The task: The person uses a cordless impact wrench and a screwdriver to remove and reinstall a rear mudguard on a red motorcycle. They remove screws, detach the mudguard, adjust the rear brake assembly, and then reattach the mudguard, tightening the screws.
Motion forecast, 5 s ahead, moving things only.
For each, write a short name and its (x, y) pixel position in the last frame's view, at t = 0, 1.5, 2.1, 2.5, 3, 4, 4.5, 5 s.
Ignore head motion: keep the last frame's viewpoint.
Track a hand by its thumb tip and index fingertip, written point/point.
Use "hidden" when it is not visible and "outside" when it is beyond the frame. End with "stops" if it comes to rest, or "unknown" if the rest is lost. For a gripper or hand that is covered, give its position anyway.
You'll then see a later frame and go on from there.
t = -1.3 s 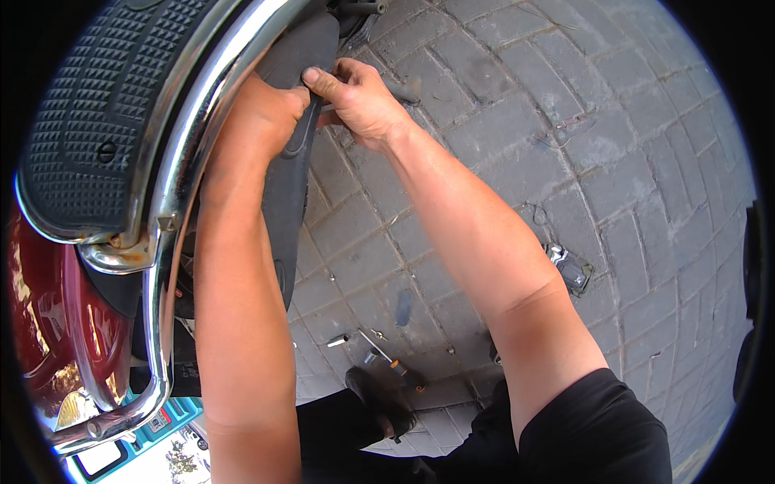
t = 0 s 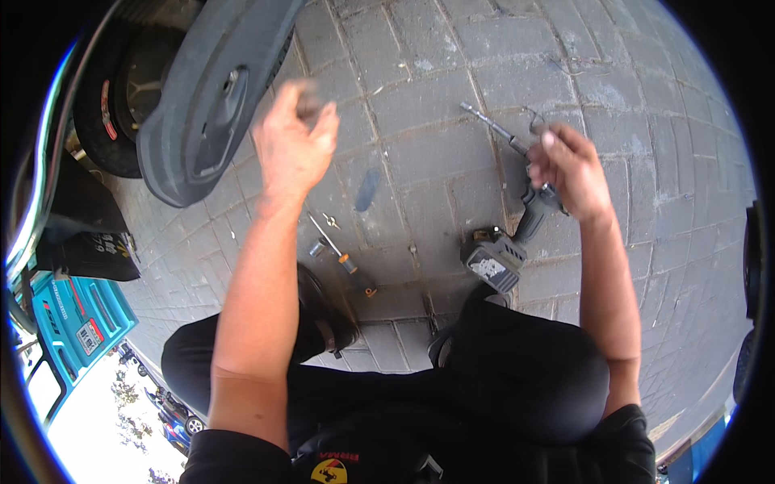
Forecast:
small grey oblong cover plate: (368, 189) (368, 189) (368, 189) (368, 189) (368, 189) (346, 190) (421, 30) hidden
small silver bolt: (413, 249) (427, 223) (401, 206) hidden hidden hidden hidden hidden
left hand: (334, 108)/(315, 95) (295, 145)/(281, 142) (395, 187)/(401, 189) (340, 164)/(324, 165) (330, 130)/(314, 133) (348, 181)/(336, 193) (421, 73)/(385, 67) unknown
right hand: (543, 132)/(533, 132) (432, 230)/(427, 222) (406, 215)/(405, 203) (488, 190)/(492, 189) (541, 209)/(551, 221) (537, 214)/(550, 229) (610, 48)/(625, 53) unknown

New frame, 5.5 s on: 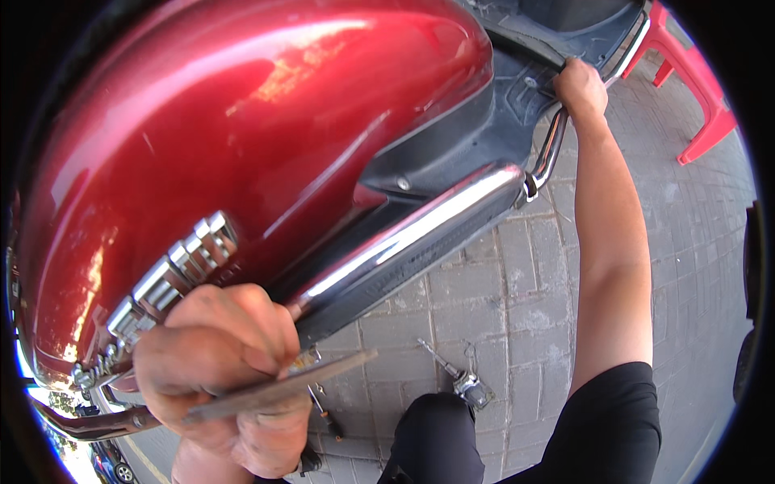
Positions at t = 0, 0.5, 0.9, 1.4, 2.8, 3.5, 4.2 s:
cordless impact wrench: (470, 390) (470, 390) (470, 390) (467, 396) (161, 435) (129, 354) (104, 258)
long grey plastic mudguard cover: (523, 44) (597, 293) (409, 395) (328, 395) (170, 456) (136, 378) (133, 241)
small grey oblong cover plate: (285, 385) (355, 402) (360, 404) (301, 399) (160, 467) (123, 391) (119, 233)
left hand: (312, 426)/(251, 358) (292, 378)/(300, 362) (369, 381)/(375, 386) (312, 390)/(315, 390) (170, 468)/(173, 472) (132, 393)/(133, 398) (129, 240)/(131, 240)
right hand: (567, 73)/(566, 67) (612, 328)/(611, 334) (418, 455)/(415, 448) (467, 396)/(477, 396) (183, 455)/(192, 449) (148, 369)/(152, 373) (123, 285)/(126, 286)

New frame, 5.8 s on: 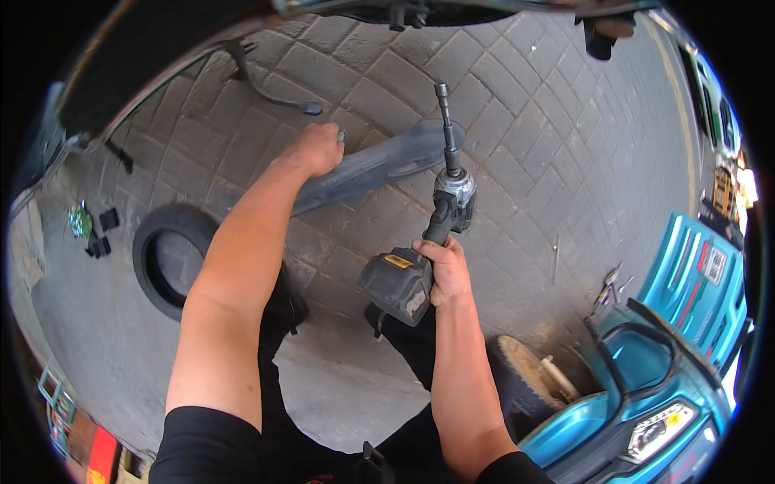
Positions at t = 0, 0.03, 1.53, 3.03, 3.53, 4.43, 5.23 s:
cordless impact wrench: (446, 215) (443, 213) (434, 218) (433, 229) (437, 231) (452, 235) (438, 216)
long grey plastic mudguard cover: (369, 169) (372, 164) (370, 172) (370, 172) (370, 172) (393, 156) (414, 123)
small grey oblong cover plate: (340, 136) (342, 132) (410, 187) stops
small silver bolt: hidden hidden hidden (402, 138) (436, 126) (448, 131) (408, 105)
left hand: (341, 144)/(332, 140) (341, 139)/(333, 135) (381, 136)/(384, 138) (402, 128)/(397, 135) (399, 132)/(401, 140) (391, 142)/(379, 117) (394, 100)/(386, 82)
right hand: (417, 243)/(425, 237) (415, 239)/(424, 233) (408, 235)/(420, 223) (422, 234)/(419, 226) (431, 235)/(424, 225) (443, 239)/(436, 232) (423, 219)/(421, 217)

